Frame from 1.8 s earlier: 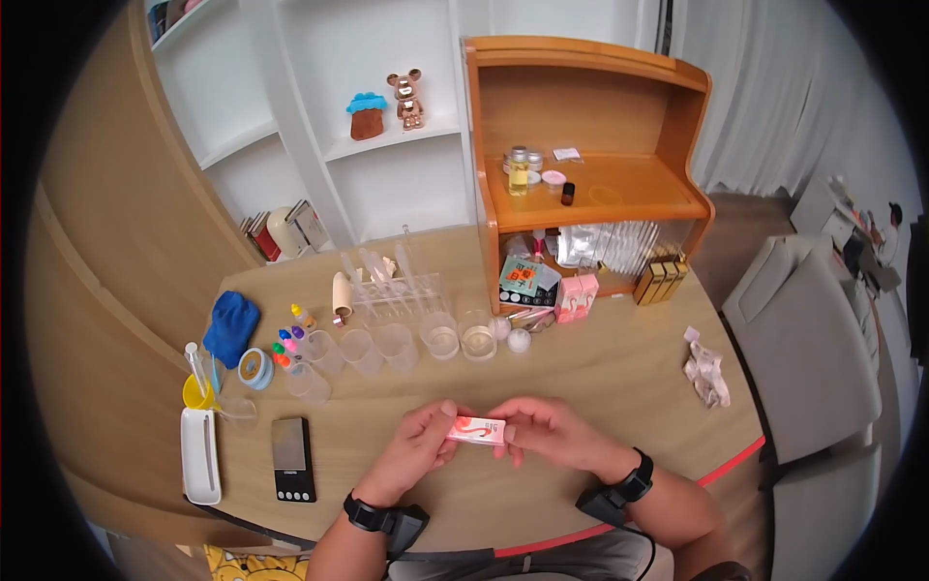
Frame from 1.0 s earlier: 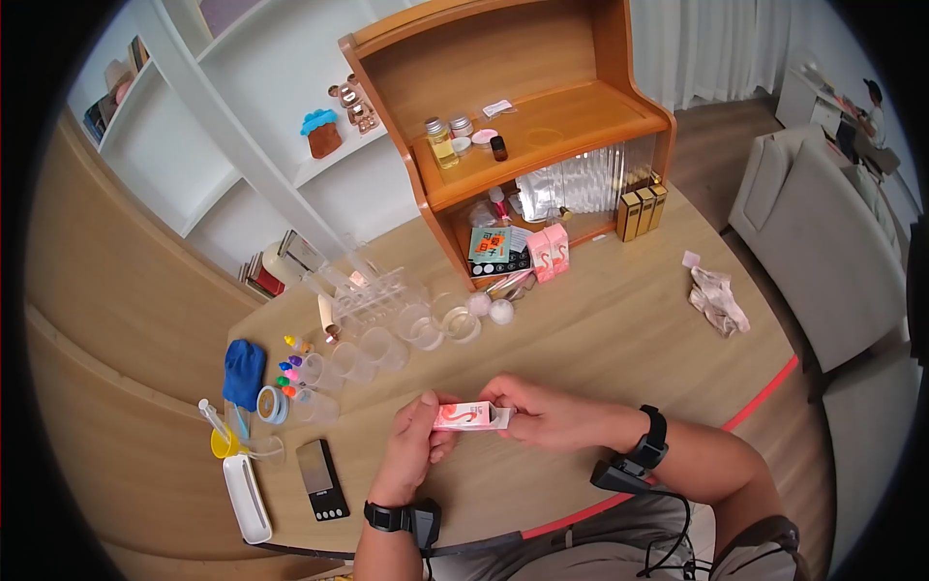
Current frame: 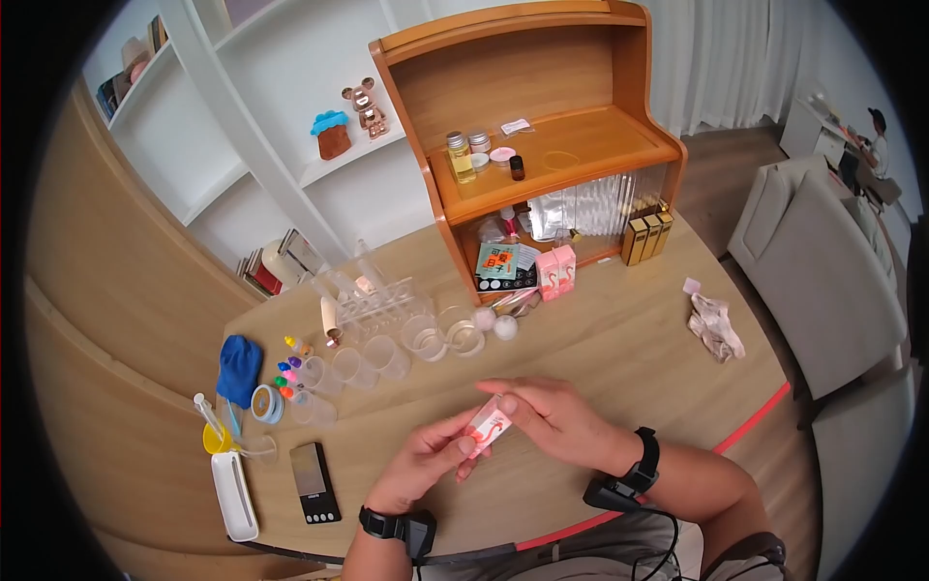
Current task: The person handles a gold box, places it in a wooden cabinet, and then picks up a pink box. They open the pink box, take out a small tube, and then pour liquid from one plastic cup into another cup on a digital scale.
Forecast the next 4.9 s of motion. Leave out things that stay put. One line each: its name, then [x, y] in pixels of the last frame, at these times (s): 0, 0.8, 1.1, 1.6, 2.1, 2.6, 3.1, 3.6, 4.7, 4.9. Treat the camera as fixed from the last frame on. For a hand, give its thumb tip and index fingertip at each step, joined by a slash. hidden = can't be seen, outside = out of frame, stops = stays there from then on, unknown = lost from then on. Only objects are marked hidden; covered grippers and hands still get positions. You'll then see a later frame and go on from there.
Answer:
pink flamingo box: [486, 427] [485, 427] [483, 425] [481, 428] [491, 424] [484, 423] [395, 395] stops
pink flamingo box: [565, 270] [565, 270] [565, 270] [565, 270] [565, 270] [565, 270] [565, 270] [576, 278] [474, 454] [483, 456]
left hand: [471, 436]/[488, 409] [466, 437]/[487, 412] [466, 435]/[488, 411] [467, 432]/[489, 417] [484, 433]/[495, 421] [494, 438]/[479, 406] [413, 401]/[394, 398] [419, 412]/[377, 404] [467, 438]/[472, 466] [475, 443]/[481, 470]
right hand: [501, 404]/[482, 385] [505, 411]/[483, 381] [501, 415]/[480, 375] [496, 425]/[480, 372] [493, 425]/[483, 376] [478, 437]/[470, 387] [568, 303]/[570, 254] [573, 289]/[585, 264] [497, 446]/[499, 459] [505, 451]/[499, 459]

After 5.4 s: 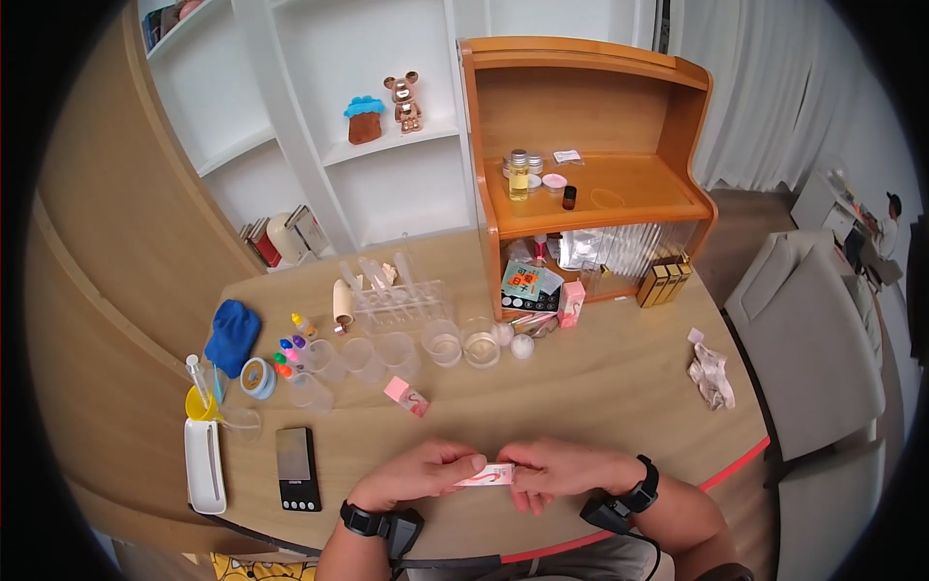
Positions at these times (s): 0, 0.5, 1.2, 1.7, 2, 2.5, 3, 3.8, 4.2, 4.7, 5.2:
pink flamingo box: [486, 475] [477, 468] [468, 457] [477, 457] [482, 456] [480, 453] [480, 452] [471, 462] [478, 455] [474, 453] [533, 395]
left hand: [485, 461]/[486, 480] [471, 450]/[471, 477] [459, 442]/[474, 457] [469, 451]/[488, 444] [472, 460]/[492, 450] [470, 454]/[492, 447] [474, 455]/[492, 447] [482, 445]/[499, 450] [484, 443]/[499, 450] [462, 429]/[493, 437] [457, 417]/[503, 435]
right hand: [511, 478]/[501, 483] [512, 464]/[496, 473] [506, 436]/[487, 448] [512, 434]/[485, 432] [502, 446]/[481, 436] [505, 445]/[483, 418] [502, 447]/[485, 412] [484, 469]/[480, 408] [484, 461]/[480, 409] [484, 452]/[484, 414] [531, 402]/[545, 380]

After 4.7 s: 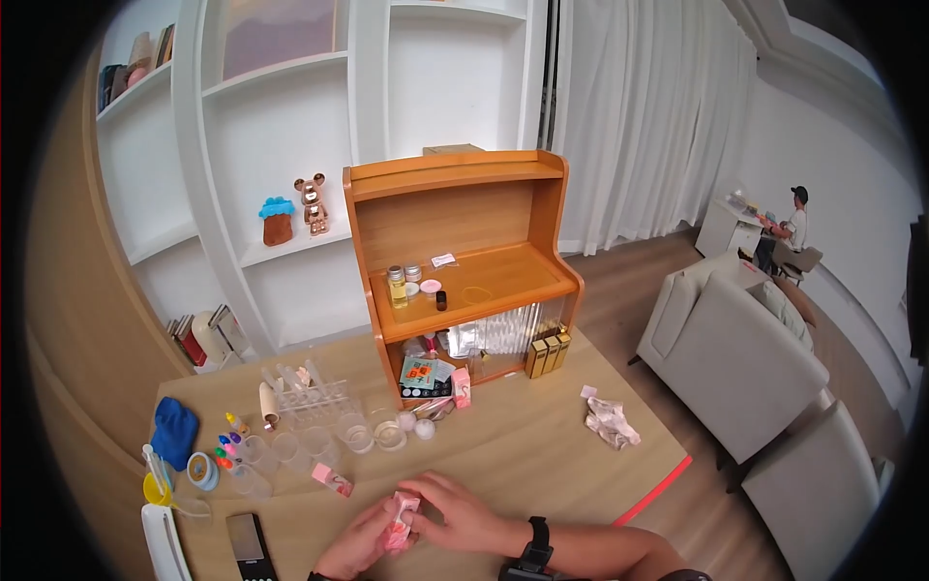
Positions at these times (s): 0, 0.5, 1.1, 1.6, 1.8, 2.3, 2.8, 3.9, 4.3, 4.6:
pink flamingo box: [401, 521] [440, 467] [517, 364] stops
pink flamingo box: [462, 388] [462, 388] [462, 388] [462, 388] [462, 388] [471, 406] [409, 521] [411, 543] [410, 535] [407, 524]
left hand: [383, 502]/[414, 506] [376, 491]/[421, 503] [391, 496]/[426, 507] [396, 500]/[428, 509] [397, 501]/[427, 509] [398, 503]/[427, 509] [394, 506]/[416, 522] [406, 527]/[421, 543] [397, 523]/[419, 525] [392, 522]/[415, 517]
right hand: [404, 517]/[398, 486] [434, 472]/[444, 452] [504, 368]/[524, 362] [491, 387]/[504, 363] [460, 399]/[464, 365] [465, 407]/[478, 393] [424, 501]/[424, 500] [446, 536]/[437, 545] [439, 511]/[425, 516] [432, 512]/[416, 513]

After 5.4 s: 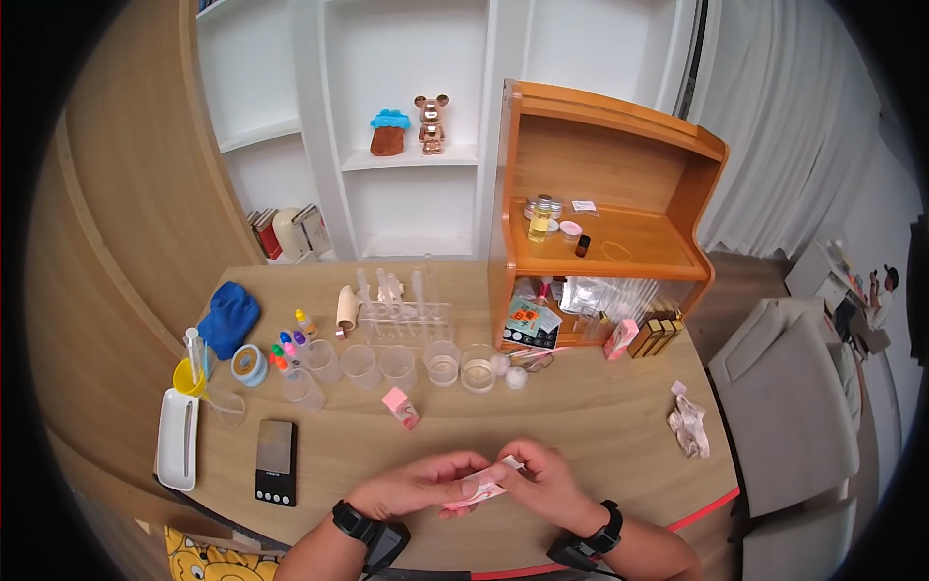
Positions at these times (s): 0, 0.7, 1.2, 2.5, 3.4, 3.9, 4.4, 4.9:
pink flamingo box: [480, 487] [468, 481] [464, 479] [524, 429] [609, 339] stops
left hand: [478, 485]/[495, 483] [475, 468]/[490, 476] [472, 468]/[491, 471] [466, 455]/[494, 459] [469, 463]/[494, 467] [471, 468]/[495, 470] [485, 477]/[502, 475] [485, 483]/[488, 498]
right hand: [490, 469]/[494, 466] [493, 468]/[487, 449] [491, 472]/[483, 446] [525, 434]/[543, 416] [603, 338]/[628, 324] [601, 340]/[635, 315] [517, 381]/[524, 337] [411, 430]/[395, 403]

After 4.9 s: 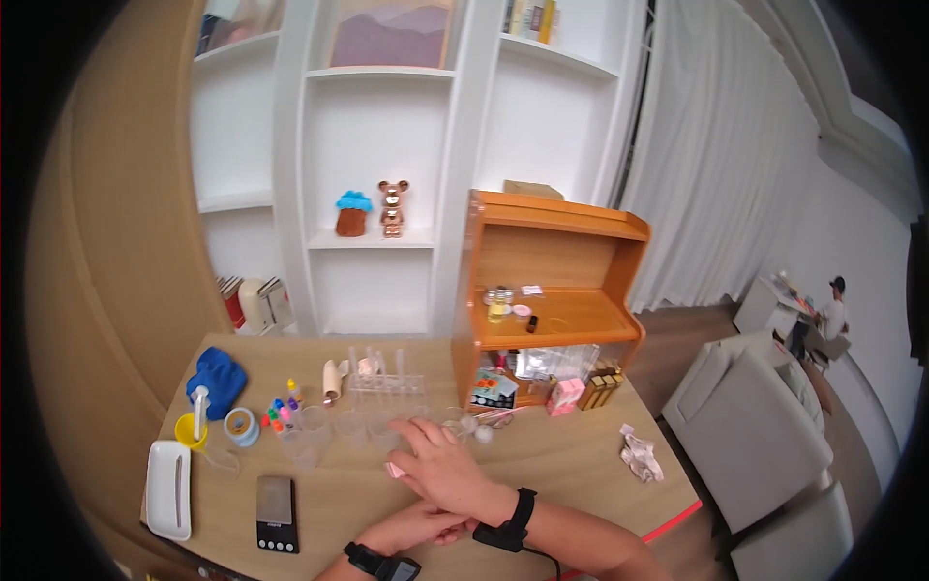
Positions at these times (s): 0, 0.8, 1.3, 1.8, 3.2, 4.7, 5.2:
pink flamingo box: [396, 471] [458, 499] [457, 514] [458, 512] [450, 513] [442, 521] [455, 517]
left hand: [470, 517]/[474, 531] [446, 487]/[476, 498] [455, 490]/[474, 494] [451, 488]/[474, 495] [447, 488]/[469, 501] [443, 487]/[460, 502] [462, 497]/[473, 499]
right hand: [404, 477]/[390, 455] [462, 518]/[470, 458] [451, 543]/[453, 480] [453, 538]/[455, 475] [454, 535]/[457, 474] [451, 542]/[458, 478] [452, 534]/[457, 473]

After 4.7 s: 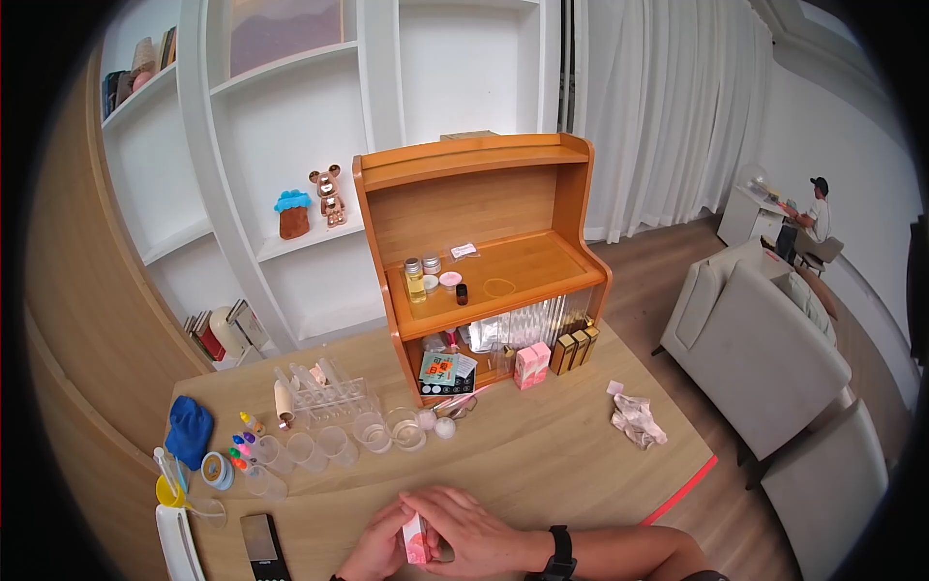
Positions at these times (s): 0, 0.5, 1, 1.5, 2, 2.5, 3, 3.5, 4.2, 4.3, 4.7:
pink flamingo box: [414, 536] [424, 530] [421, 530] [418, 526] [415, 527] [418, 528] [418, 531] [418, 528] [409, 526] [408, 526] [392, 526]
left hand: [405, 500]/[430, 511] [424, 511]/[439, 509] [428, 511]/[436, 508] [403, 496]/[431, 499] [400, 499]/[430, 508] [402, 501]/[431, 502] [405, 502]/[431, 501] [399, 496]/[430, 503] [383, 491]/[405, 494] [381, 492]/[415, 507] [374, 490]/[411, 503]

